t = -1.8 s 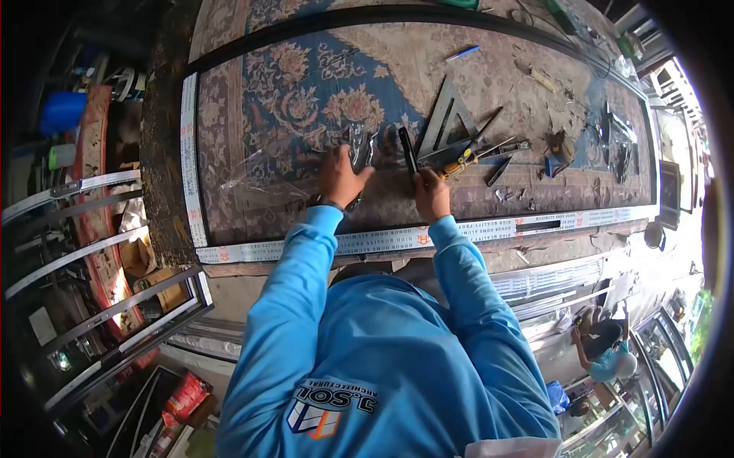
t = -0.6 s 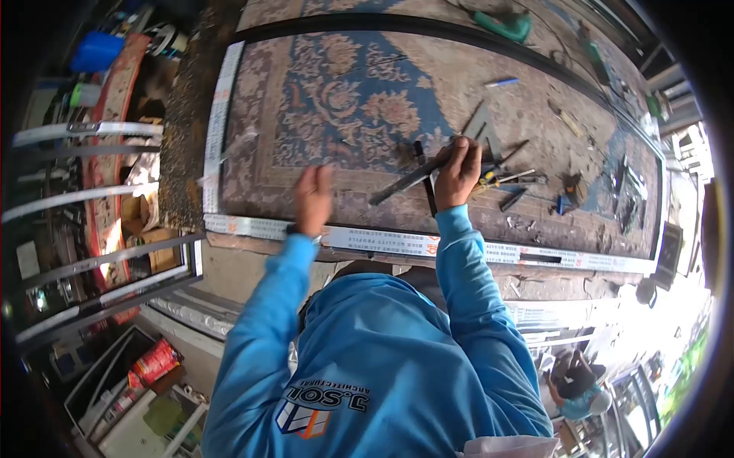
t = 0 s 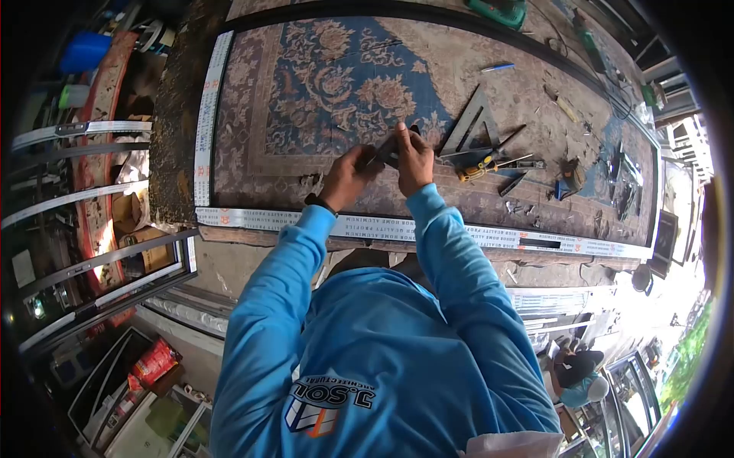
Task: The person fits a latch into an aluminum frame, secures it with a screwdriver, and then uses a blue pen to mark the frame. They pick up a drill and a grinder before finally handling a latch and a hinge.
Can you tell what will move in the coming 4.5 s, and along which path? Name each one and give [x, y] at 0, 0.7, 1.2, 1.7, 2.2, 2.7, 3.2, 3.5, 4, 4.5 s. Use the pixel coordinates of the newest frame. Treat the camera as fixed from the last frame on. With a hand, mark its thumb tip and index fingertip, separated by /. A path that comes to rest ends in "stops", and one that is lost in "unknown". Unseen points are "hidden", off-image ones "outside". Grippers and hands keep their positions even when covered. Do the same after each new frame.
black aluminum frame with printed white film: [498, 238] [498, 238] [498, 238] [498, 238] [498, 238] [498, 238] [498, 238] [498, 238] [498, 238] [568, 250]
long black latch: [383, 153] [303, 127] [307, 138] [359, 158] [466, 165] [560, 188] [555, 186] [429, 142] [424, 130] hidden
clear plastic wrapper: [385, 153] [386, 175] [378, 177] stops
left hand: [376, 162]/[377, 155] [287, 115]/[298, 116] [308, 118]/[314, 122] [370, 173]/[358, 167] [484, 160]/[483, 158] [568, 175]/[565, 171] [569, 184]/[563, 180] [449, 154]/[430, 150] [441, 137]/[426, 138] [515, 45]/[518, 27]
right hand: [402, 125]/[391, 134] [414, 166]/[409, 169] [430, 158]/[428, 152] [441, 211]/[443, 204] [533, 258]/[529, 252] [563, 240]/[556, 237] [563, 231]/[556, 231] [557, 227]/[552, 229] [557, 209]/[552, 207] [563, 239]/[561, 250]

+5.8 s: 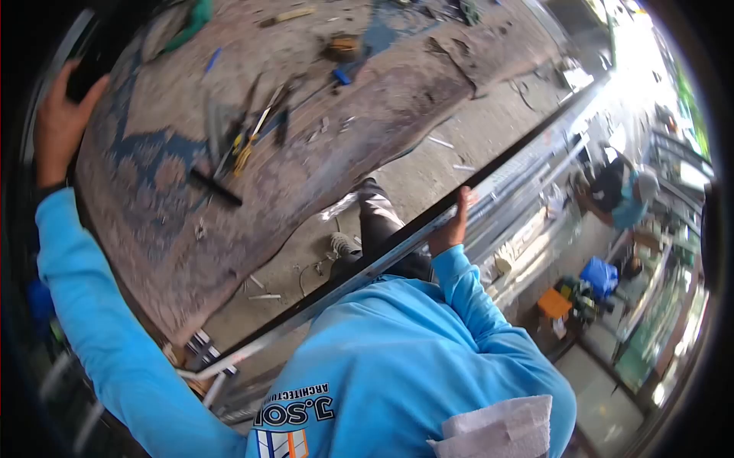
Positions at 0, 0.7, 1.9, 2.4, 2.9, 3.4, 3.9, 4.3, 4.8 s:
black aluminum frame with printed white film: [442, 215] outside [281, 369] [264, 341] [240, 244] [252, 215] stops
long black latch: [80, 82] hidden [174, 390] [175, 373] [173, 358] [229, 332] [273, 261] [319, 234] [230, 321]
left hand: [95, 81]/[76, 61] outside [173, 375]/[172, 380] [176, 358]/[173, 363] [174, 341]/[171, 344] [201, 330]/[202, 316] [179, 264]/[194, 257] [194, 201]/[203, 203] [228, 327]/[226, 321]
right hand: [467, 194]/[459, 188] [512, 332]/[505, 222] [287, 191]/[319, 77] [267, 235]/[262, 158] [237, 210]/[238, 176] [354, 157]/[337, 141] [316, 267]/[300, 258] [348, 261]/[333, 253] [211, 221]/[207, 204]

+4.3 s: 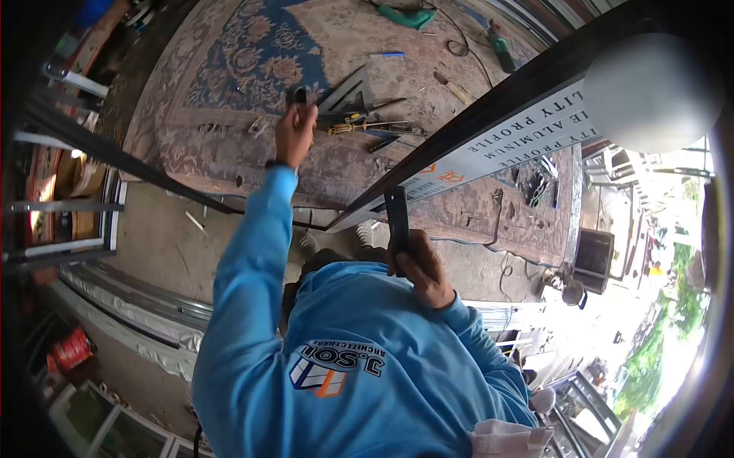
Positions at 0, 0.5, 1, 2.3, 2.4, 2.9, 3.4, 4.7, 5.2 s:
black aluminum frame with printed white film: [430, 181] [430, 181] [430, 181] [430, 181] [430, 181] [424, 179] [430, 197] [433, 189] [436, 191]
long black latch: [397, 227] [231, 209] [244, 232] [303, 178] [303, 160] stops
long black latch: [302, 103] [301, 114] [297, 183] [376, 172] [341, 156] [358, 167] stops
left hand: [315, 113]/[313, 120] [226, 211]/[224, 205] [250, 243]/[245, 231] [299, 175]/[290, 176] [300, 155]/[291, 154] [393, 207]/[391, 205] [402, 210]/[397, 208] [402, 213]/[399, 216] [421, 231]/[421, 228]
right hand: [403, 257]/[396, 245] [286, 134]/[298, 122] [310, 208]/[307, 188] [381, 181]/[375, 168] [367, 176]/[362, 167] [456, 149]/[421, 133] [455, 151]/[396, 136] [458, 154]/[390, 139] [458, 158]/[391, 143]

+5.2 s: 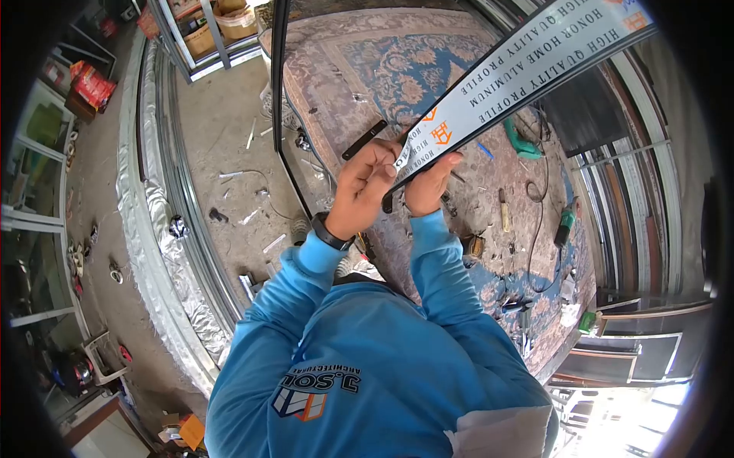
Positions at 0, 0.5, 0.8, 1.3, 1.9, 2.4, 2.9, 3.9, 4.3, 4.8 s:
strip of white protective film: hidden [402, 156] [395, 156] [383, 163] [381, 164] [372, 164] [391, 150] [376, 173] [376, 173] [372, 177]
left hand: [392, 170]/[394, 167] [399, 164]/[395, 152] [389, 163]/[391, 158] [397, 163]/[396, 156] [401, 169]/[395, 167] [383, 177]/[382, 170] [403, 179]/[398, 178] [314, 177]/[311, 177] [366, 206]/[359, 200] [349, 197]/[346, 198]

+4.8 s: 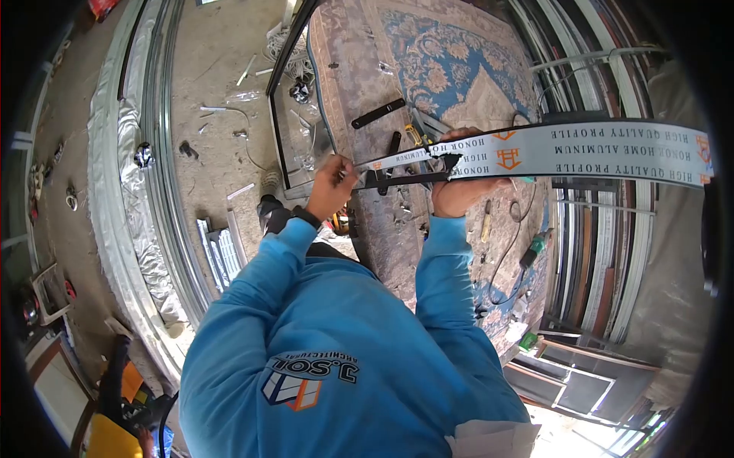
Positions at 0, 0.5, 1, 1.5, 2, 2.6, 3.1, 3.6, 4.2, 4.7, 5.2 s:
black aluminum frame with printed white film: [479, 156] [480, 155] [478, 155] [477, 155] [476, 153] [450, 156] [466, 159] [476, 156] [483, 157] stops
strip of white protective film: [392, 160] [399, 158] [401, 158] [400, 148] [230, 104] hidden hidden hidden hidden hidden hidden
left hand: [357, 173]/[353, 172] [367, 172]/[364, 166] [371, 171]/[371, 163] [377, 139]/[379, 136] [242, 109]/[242, 94] [256, 167]/[266, 165] [435, 155]/[435, 149] [262, 217]/[263, 212] [372, 183]/[369, 188] [242, 184]/[232, 198] [228, 177]/[232, 172]
right hand: [515, 190]/[483, 127] [511, 189]/[485, 126] [510, 188]/[479, 128] [511, 189]/[483, 128] [511, 183]/[482, 139] [367, 204]/[387, 192] [499, 182]/[513, 158] [457, 143]/[474, 131] [388, 167]/[389, 161] [343, 238]/[351, 226] [395, 176]/[402, 174]

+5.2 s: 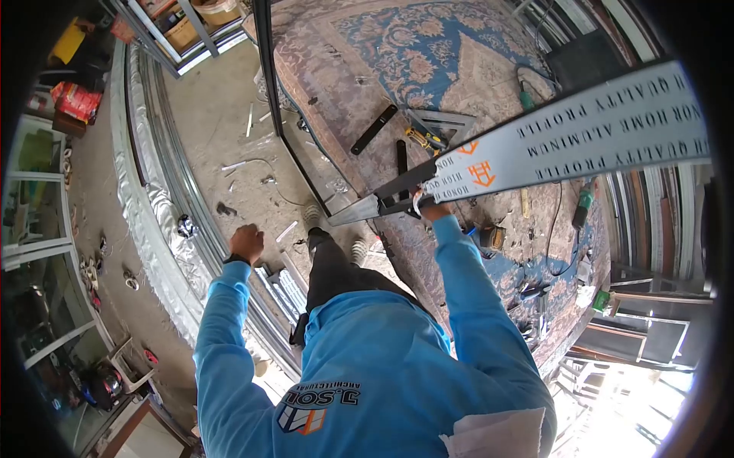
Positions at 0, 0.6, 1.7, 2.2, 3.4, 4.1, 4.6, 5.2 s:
long black latch: [374, 129] [383, 120] [358, 205] [406, 180] [211, 237] [346, 239] [379, 204] [381, 201]
long black latch: [403, 166] [418, 168] [472, 246] [476, 205] [400, 262] [415, 256] [448, 201] [440, 195]
left hand: [258, 238]/[260, 232] [380, 138]/[376, 119] [377, 218]/[370, 203] [432, 204]/[425, 206] [228, 247]/[217, 242] [353, 235]/[350, 226] [396, 198]/[393, 190] [399, 198]/[395, 193]
right hand: [410, 187]/[417, 182] [422, 170]/[420, 164] [424, 225]/[486, 208] [446, 187]/[468, 170] [377, 271]/[383, 247] [420, 254]/[410, 247] [453, 202]/[452, 196] [435, 197]/[433, 188]

